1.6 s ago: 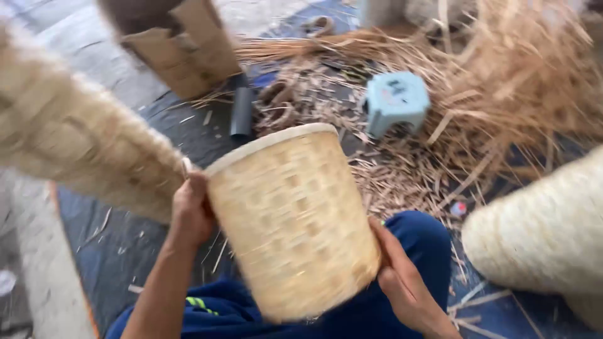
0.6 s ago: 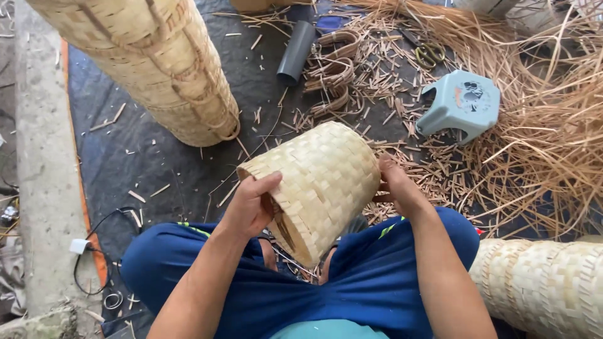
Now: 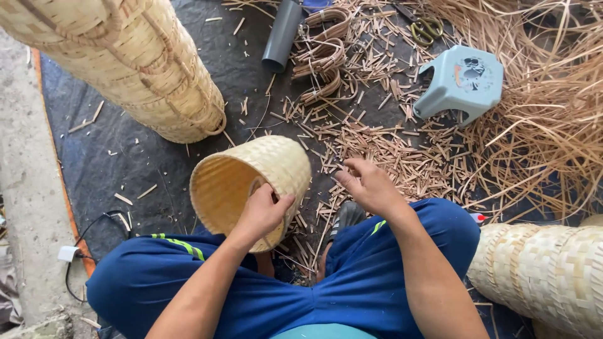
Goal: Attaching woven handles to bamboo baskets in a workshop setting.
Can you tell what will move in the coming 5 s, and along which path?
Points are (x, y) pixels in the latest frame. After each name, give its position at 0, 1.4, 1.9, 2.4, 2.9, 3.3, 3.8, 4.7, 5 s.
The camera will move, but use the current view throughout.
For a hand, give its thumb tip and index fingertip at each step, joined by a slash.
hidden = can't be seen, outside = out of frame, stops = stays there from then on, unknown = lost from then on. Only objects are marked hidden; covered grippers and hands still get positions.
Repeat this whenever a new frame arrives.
woven bamboo basket: (251, 188) (273, 168) (297, 162) (330, 183) (350, 176) (343, 179) (303, 188) (288, 238) (293, 224)
U-shaped wrapped handle: hidden (436, 112) (415, 135) hidden hidden hidden (412, 132) (435, 118) (439, 116)
left hand: (289, 194)/(285, 187) (222, 146)/(225, 147) (221, 156)/(235, 146) (256, 165)/(272, 168) (293, 193)/(284, 158) (278, 180)/(284, 172) (253, 171)/(253, 159) (237, 164)/(252, 153) (234, 151)/(251, 127)
right hand: (340, 172)/(348, 161) (433, 114)/(438, 106) (415, 144)/(418, 143) (396, 145)/(389, 126) (404, 138)/(394, 144) (402, 138)/(393, 150) (425, 139)/(424, 123) (443, 121)/(443, 119) (449, 120)/(445, 115)

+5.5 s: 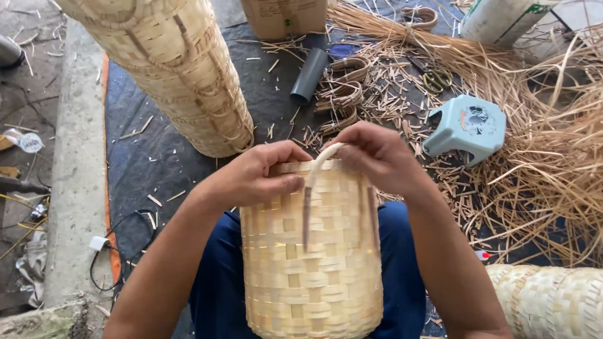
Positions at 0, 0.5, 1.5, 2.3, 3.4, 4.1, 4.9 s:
woven bamboo basket: (311, 250) (309, 257) (310, 248) (308, 242) (311, 245) (314, 247) (321, 240)
U-shaped wrapped handle: (337, 160) (330, 182) (334, 181) (363, 143) (346, 161) (347, 175) (338, 166)
left hand: (306, 187)/(314, 167) (307, 220)/(306, 162) (323, 275)/(294, 224) (331, 277)/(298, 221) (342, 295)/(303, 253) (346, 292)/(304, 254) (315, 181)/(317, 156)
right hand: (345, 152)/(338, 146) (326, 175)/(314, 166) (328, 174)/(319, 167) (368, 137)/(359, 132) (338, 155)/(333, 144) (337, 174)/(327, 166) (366, 224)/(353, 171)

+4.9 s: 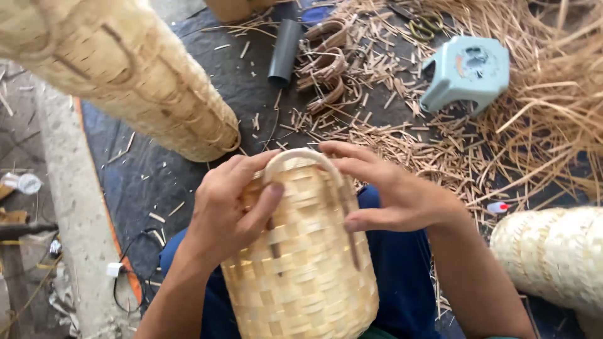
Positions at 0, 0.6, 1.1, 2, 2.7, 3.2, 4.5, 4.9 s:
woven bamboo basket: (300, 254) (292, 244) (291, 250) (286, 251) (297, 254) (296, 256) (295, 249) (306, 249)
U-shaped wrapped handle: (303, 165) (275, 155) (251, 158) (242, 154) (224, 144) (224, 145) (225, 144) (243, 150)
left hand: (280, 189)/(277, 158) (244, 155)/(252, 153) (206, 171)/(232, 161) (202, 172)/(229, 151) (317, 249)/(298, 217) (314, 249)/(296, 219) (311, 249)/(295, 223) (301, 245)/(282, 224)
right hand: (348, 224)/(323, 165) (309, 193)/(301, 152) (273, 159)/(294, 154) (261, 153)/(285, 152) (236, 144)/(262, 139) (238, 145)/(262, 141) (237, 148)/(262, 145) (261, 157)/(281, 153)

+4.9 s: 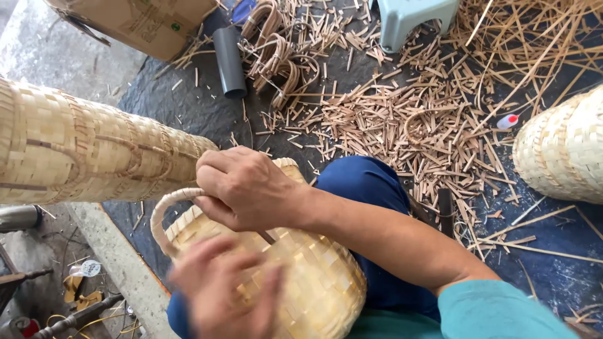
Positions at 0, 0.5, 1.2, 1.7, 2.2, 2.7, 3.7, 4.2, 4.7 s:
woven bamboo basket: (278, 264) (284, 268) (292, 255) (300, 248) (297, 250) (299, 247) (278, 228) (262, 259) (263, 266)
U-shaped wrapped handle: (176, 202) (209, 204) (201, 196) (209, 192) (211, 195) (213, 197) (226, 277) (218, 328) (217, 332)
left hand: (271, 262)/(243, 251) (180, 210)/(200, 196) (335, 286)/(303, 266) (341, 279)/(305, 261) (342, 278)/(305, 267) (341, 272)/(306, 265) (238, 305)/(232, 274) (221, 317)/(205, 300) (214, 318)/(207, 311)
right hand: (199, 200)/(215, 188) (229, 205)/(233, 195) (214, 197)/(240, 190) (217, 195)/(244, 187) (225, 195)/(250, 190) (230, 199)/(250, 193) (304, 134)/(280, 126) (277, 157)/(264, 156) (284, 166)/(270, 168)

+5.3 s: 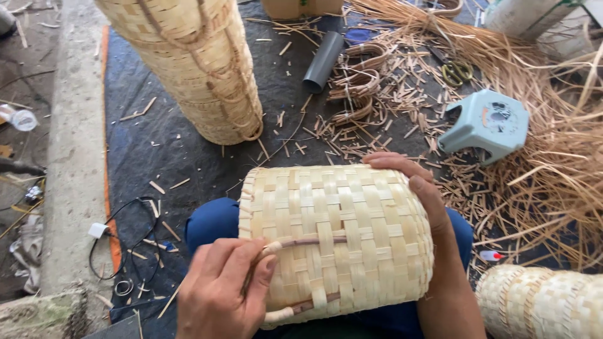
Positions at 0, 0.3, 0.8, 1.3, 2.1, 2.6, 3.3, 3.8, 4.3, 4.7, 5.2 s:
woven bamboo basket: (335, 242) (333, 245) (333, 245) (333, 246) (339, 238) (336, 238) (337, 229) (338, 235) (333, 243) (340, 234) (348, 221)
U-shaped wrapped handle: (264, 271) (267, 277) (268, 284) (271, 287) (260, 282) (262, 273) (267, 244) (258, 264) (261, 289) (259, 275) (274, 258)
left hand: (271, 258)/(262, 240) (281, 259)/(262, 249) (276, 262)/(252, 270) (281, 265)/(265, 269) (276, 291)/(259, 249) (296, 321)/(271, 264) (296, 289)/(278, 271) (280, 293)/(244, 242) (274, 262)/(261, 263) (269, 273)/(250, 239) (281, 292)/(269, 237)
right hand: (416, 181)/(375, 169) (414, 183)/(374, 170) (413, 188)/(372, 173) (407, 185)/(367, 174) (416, 179)/(375, 166) (412, 172)/(373, 164) (387, 150)/(361, 151) (381, 168)/(365, 158) (406, 182)/(367, 170) (411, 173)/(371, 167) (415, 148)/(378, 150)

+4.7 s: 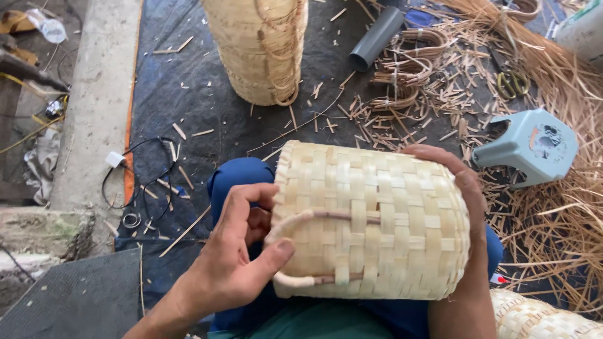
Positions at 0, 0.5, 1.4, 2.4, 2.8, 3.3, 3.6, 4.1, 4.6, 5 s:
woven bamboo basket: (370, 221) (376, 210) (382, 223) (371, 217) (337, 253) (382, 273) (380, 267) stops
U-shaped wrapped handle: (280, 245) (296, 231) (296, 246) (284, 219) (359, 152) (427, 192) (434, 176) (452, 174) (449, 177) (453, 187)
left hand: (292, 245)/(277, 205) (299, 266)/(292, 208) (292, 258)/(287, 228) (301, 265)/(287, 234) (310, 196)/(324, 160) (387, 233)/(401, 172) (390, 208)/(385, 171) (392, 223)/(398, 169) (395, 219)/(390, 168) (393, 242)/(394, 171)
right hand: (462, 175)/(412, 159) (464, 150)/(418, 144) (478, 171)/(428, 152) (447, 160)/(422, 149) (499, 212)/(463, 196) (405, 200)/(403, 175) (418, 181)/(413, 167) (464, 171)/(445, 165) (472, 170)/(452, 166) (455, 185)/(443, 175)

